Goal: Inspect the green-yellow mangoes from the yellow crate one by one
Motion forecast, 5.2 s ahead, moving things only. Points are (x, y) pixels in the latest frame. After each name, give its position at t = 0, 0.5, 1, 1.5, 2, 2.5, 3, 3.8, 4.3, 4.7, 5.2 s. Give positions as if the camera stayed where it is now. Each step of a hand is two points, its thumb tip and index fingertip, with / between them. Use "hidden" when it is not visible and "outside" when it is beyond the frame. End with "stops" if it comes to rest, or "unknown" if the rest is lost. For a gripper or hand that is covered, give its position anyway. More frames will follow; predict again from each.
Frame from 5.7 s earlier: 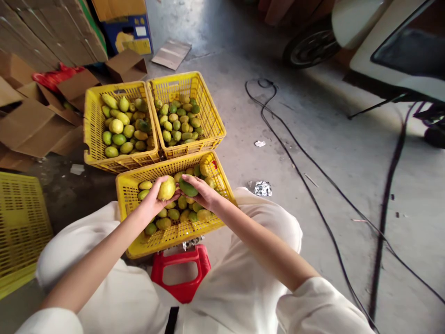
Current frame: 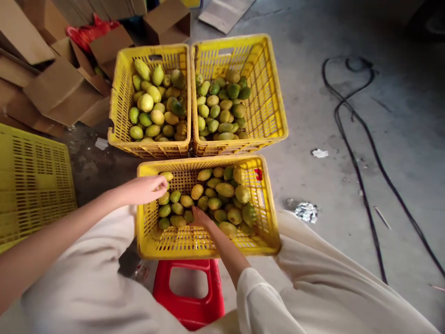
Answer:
wrinkled yellow mango: (178, 221) (178, 221) (180, 219) (198, 189) (195, 182) (201, 233) (197, 203) (202, 205) (198, 194) (205, 198) (203, 194)
round green-yellow mango: (189, 216) (189, 216) (199, 217) (207, 209) (213, 195) (241, 199) (234, 196) (236, 193) (231, 192) (229, 188) (227, 186)
left hand: (169, 193)/(163, 186) (176, 201)/(178, 192) (180, 207)/(175, 209) (197, 196)/(193, 187) (198, 185)/(189, 179) (188, 178)/(187, 178) (196, 172)/(195, 173) (196, 169)/(196, 168) (196, 174)/(194, 169) (200, 178)/(199, 171) (202, 176)/(199, 169)
right hand: (185, 220)/(185, 210) (191, 217)/(197, 208) (192, 211)/(194, 207) (207, 193)/(203, 201) (218, 181)/(212, 185) (247, 169)/(230, 177) (230, 179)/(227, 179) (240, 172)/(225, 177) (226, 180)/(225, 179) (228, 177)/(226, 174) (232, 175)/(225, 174)

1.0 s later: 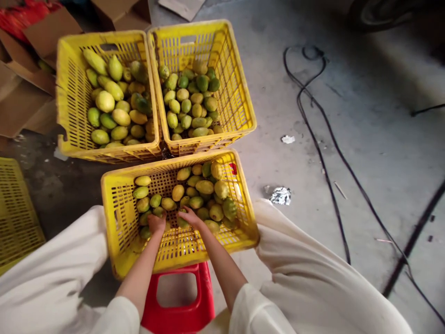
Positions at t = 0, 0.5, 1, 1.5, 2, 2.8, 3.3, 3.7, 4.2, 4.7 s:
wrinkled yellow mango: (163, 225) (178, 192) (170, 187) (125, 294) (140, 235) (145, 237) (150, 217) (155, 223) (151, 219) (152, 232)
round green-yellow mango: (183, 220) (189, 210) (192, 196) (210, 205) (204, 201) (205, 199) (202, 197) (197, 194) (196, 192) (195, 199)
left hand: (163, 211)/(158, 214) (179, 197)/(174, 188) (176, 188)/(167, 183) (143, 194)/(147, 191) (159, 182)/(159, 183) (157, 180)/(161, 177) (161, 183)/(161, 176) (166, 187)/(165, 179) (167, 185)/(165, 176) (178, 197)/(173, 179)
right hand: (175, 214)/(176, 210) (187, 194)/(184, 203) (196, 181)/(190, 186) (212, 173)/(197, 183) (197, 185)/(196, 184) (206, 176)/(192, 183) (194, 186)/(194, 183) (194, 184)/(193, 179) (199, 180)/(193, 179) (195, 187)/(192, 184)

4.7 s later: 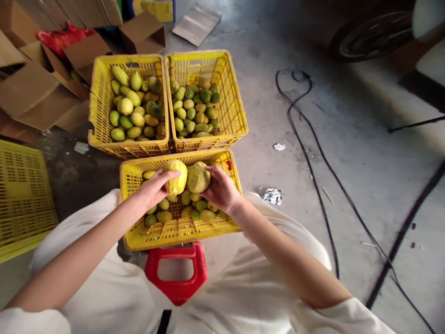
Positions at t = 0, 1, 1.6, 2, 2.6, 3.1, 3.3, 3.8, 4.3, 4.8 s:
left hand: (187, 172)/(182, 164) (180, 167)/(178, 165) (180, 169)/(178, 162) (174, 158)/(177, 161) (175, 160)/(175, 163) (169, 156)/(177, 159) (173, 156)/(178, 160) (176, 161)/(177, 161) (191, 178)/(181, 172) (191, 174)/(182, 173)
right hand: (199, 167)/(196, 167) (195, 167)/(195, 166) (196, 165)/(195, 166) (209, 160)/(198, 160) (206, 162)/(196, 160) (204, 162)/(197, 163) (200, 164)/(196, 162) (200, 166)/(197, 167) (196, 167)/(194, 169) (191, 171)/(195, 171)

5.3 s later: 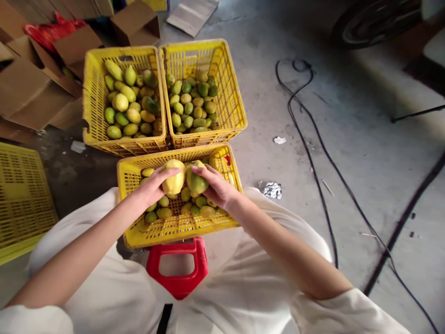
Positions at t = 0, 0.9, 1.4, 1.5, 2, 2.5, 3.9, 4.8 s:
left hand: (182, 167)/(178, 166) (190, 174)/(179, 170) (190, 176)/(180, 168) (191, 178)/(180, 170) (186, 174)/(179, 167) (184, 170)/(179, 168) stops
right hand: (189, 163)/(193, 165) (182, 182)/(188, 169) (182, 179)/(188, 167) (181, 181)/(187, 168) (184, 175)/(188, 166) (189, 169)/(194, 166) (185, 175)/(189, 164) (192, 166)/(190, 164)

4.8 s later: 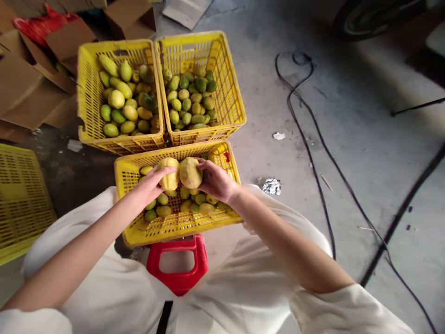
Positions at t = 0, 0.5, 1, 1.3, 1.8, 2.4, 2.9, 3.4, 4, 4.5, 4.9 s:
round green-yellow mango: (191, 173) (191, 174) (190, 174) (192, 170) (198, 172) (195, 168) (199, 170) (200, 170) (198, 164) (204, 164) (199, 161)
left hand: (182, 165)/(175, 163) (184, 166)/(175, 166) (183, 168)/(176, 167) (181, 162)/(174, 162) (166, 154)/(169, 156) (158, 146)/(168, 155) (158, 159)/(171, 158) (171, 161)/(173, 160) (164, 151)/(170, 155) (167, 155)/(167, 155) (170, 153)/(169, 153)
right hand: (191, 163)/(188, 161) (188, 164)/(187, 163) (179, 174)/(185, 162) (191, 159)/(186, 158) (187, 162)/(191, 162) (196, 152)/(188, 154) (195, 151)/(194, 157) (193, 154)/(188, 156) (199, 146)/(193, 153) (200, 145)/(202, 152) (203, 147)/(196, 147)

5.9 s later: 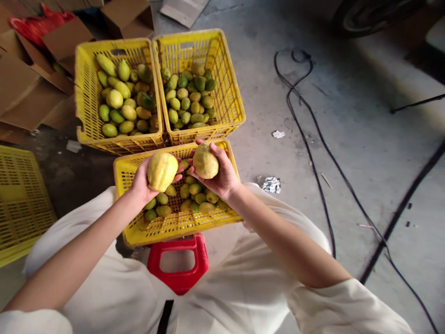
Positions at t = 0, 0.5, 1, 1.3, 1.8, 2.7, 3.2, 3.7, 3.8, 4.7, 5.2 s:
wrinkled yellow mango: (162, 172) (165, 174) (160, 169) (162, 172) (160, 176) (126, 129) stops
round green-yellow mango: (205, 161) (201, 163) (204, 163) (200, 166) (204, 143) (214, 92) stops
glossy green-yellow mango: hidden hidden hidden hidden hidden hidden hidden (199, 198) (199, 198) (276, 178) (290, 169)
left hand: (156, 152)/(170, 151) (164, 156)/(171, 154) (156, 154)/(165, 147) (160, 154)/(166, 154) (156, 165)/(158, 162) (73, 130)/(104, 122) (89, 134)/(104, 123) (111, 144)/(125, 136) (116, 145)/(130, 137) (184, 166)/(182, 160) (185, 168)/(183, 160)
right hand: (206, 141)/(196, 142) (205, 143)/(194, 147) (201, 144)/(196, 150) (201, 150)/(195, 153) (237, 117)/(212, 114) (230, 126)/(210, 124) (211, 142)/(199, 142) (190, 195)/(187, 191) (192, 195)/(188, 191) (262, 175)/(261, 165) (277, 167)/(282, 154)

